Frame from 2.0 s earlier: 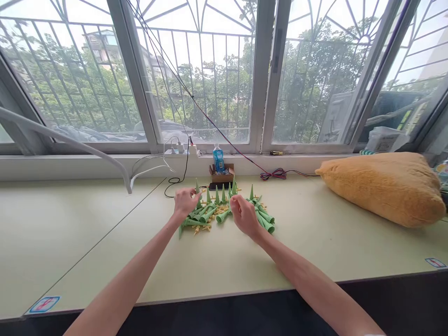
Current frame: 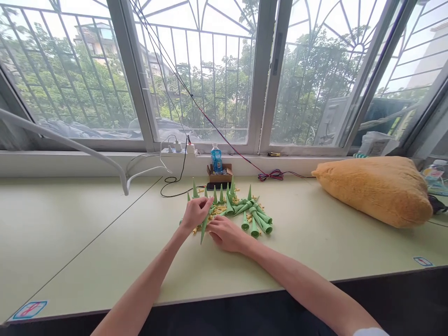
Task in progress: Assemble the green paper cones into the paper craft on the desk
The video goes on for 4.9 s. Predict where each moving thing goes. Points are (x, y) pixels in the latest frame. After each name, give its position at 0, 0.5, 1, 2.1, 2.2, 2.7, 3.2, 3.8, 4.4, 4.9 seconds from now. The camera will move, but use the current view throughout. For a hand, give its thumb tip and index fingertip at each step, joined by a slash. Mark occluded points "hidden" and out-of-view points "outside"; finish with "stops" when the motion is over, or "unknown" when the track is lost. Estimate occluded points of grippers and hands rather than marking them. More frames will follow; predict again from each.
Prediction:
green paper cone: (204, 230) (207, 231) (206, 233) (213, 237) stops
left hand: (213, 197)/(203, 210) (214, 201)/(207, 215) (213, 201)/(205, 214) (219, 211)/(213, 220) (219, 211)/(214, 220) (219, 211)/(215, 221) (219, 212)/(214, 220) (218, 213)/(215, 221) (220, 207)/(217, 216) (225, 211)/(222, 217)
right hand: (214, 232)/(210, 238) (221, 222)/(220, 230) (216, 230)/(215, 236) (221, 228)/(222, 229) (222, 228)/(222, 229) (221, 228)/(225, 229) (220, 227)/(224, 227) (221, 226)/(222, 227) (223, 211)/(223, 217) (227, 206)/(226, 212)

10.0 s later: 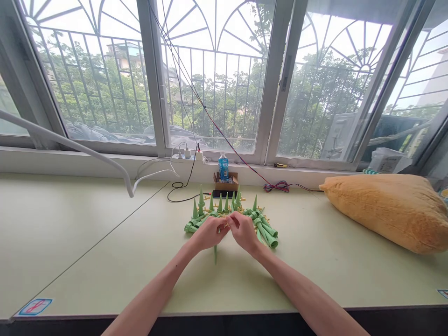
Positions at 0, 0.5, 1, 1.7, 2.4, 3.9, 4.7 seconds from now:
small yellow paper piece: (228, 218) (227, 219) (227, 219) (226, 219) (226, 219) (226, 219) (236, 214)
left hand: (227, 227)/(226, 234) (226, 228)/(225, 235) (226, 228)/(225, 236) (227, 228)/(224, 236) (226, 229)/(223, 236) (225, 229)/(221, 236) (222, 216)/(220, 220)
right hand: (229, 217)/(228, 225) (228, 218)/(228, 225) (228, 218)/(228, 226) (228, 219)/(227, 226) (228, 219)/(227, 227) (227, 220)/(228, 228) (237, 210)/(238, 219)

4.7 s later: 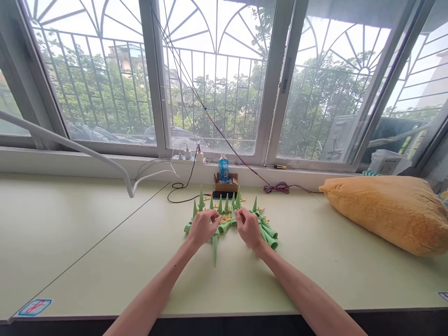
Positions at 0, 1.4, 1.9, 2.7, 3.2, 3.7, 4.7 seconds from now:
green paper cone: (225, 227) (222, 219) (226, 218) stops
left hand: (222, 217)/(220, 221) (221, 211)/(215, 217) (224, 211)/(221, 218) (231, 220)/(229, 224) (230, 217)/(230, 223) (230, 217)/(233, 224) (234, 224)/(235, 223)

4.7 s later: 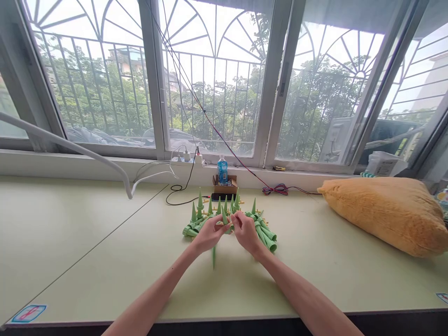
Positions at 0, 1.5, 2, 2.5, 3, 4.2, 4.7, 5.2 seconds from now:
left hand: (233, 226)/(234, 225) (234, 227)/(232, 227) (230, 227)/(225, 232) (228, 224)/(229, 225) (228, 225)/(228, 228) stops

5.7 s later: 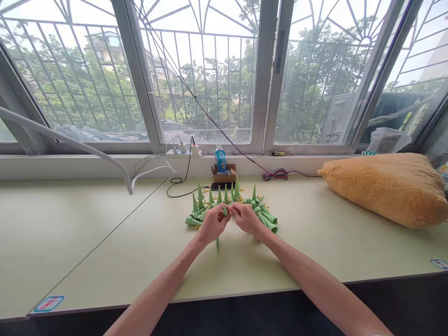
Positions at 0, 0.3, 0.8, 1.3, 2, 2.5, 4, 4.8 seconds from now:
left hand: (231, 214)/(230, 215) (233, 212)/(228, 213) (231, 217)/(229, 216) (231, 217)/(227, 214) (229, 217)/(227, 209) (231, 218)/(230, 210) (229, 211)/(228, 200) (227, 213)/(228, 201)

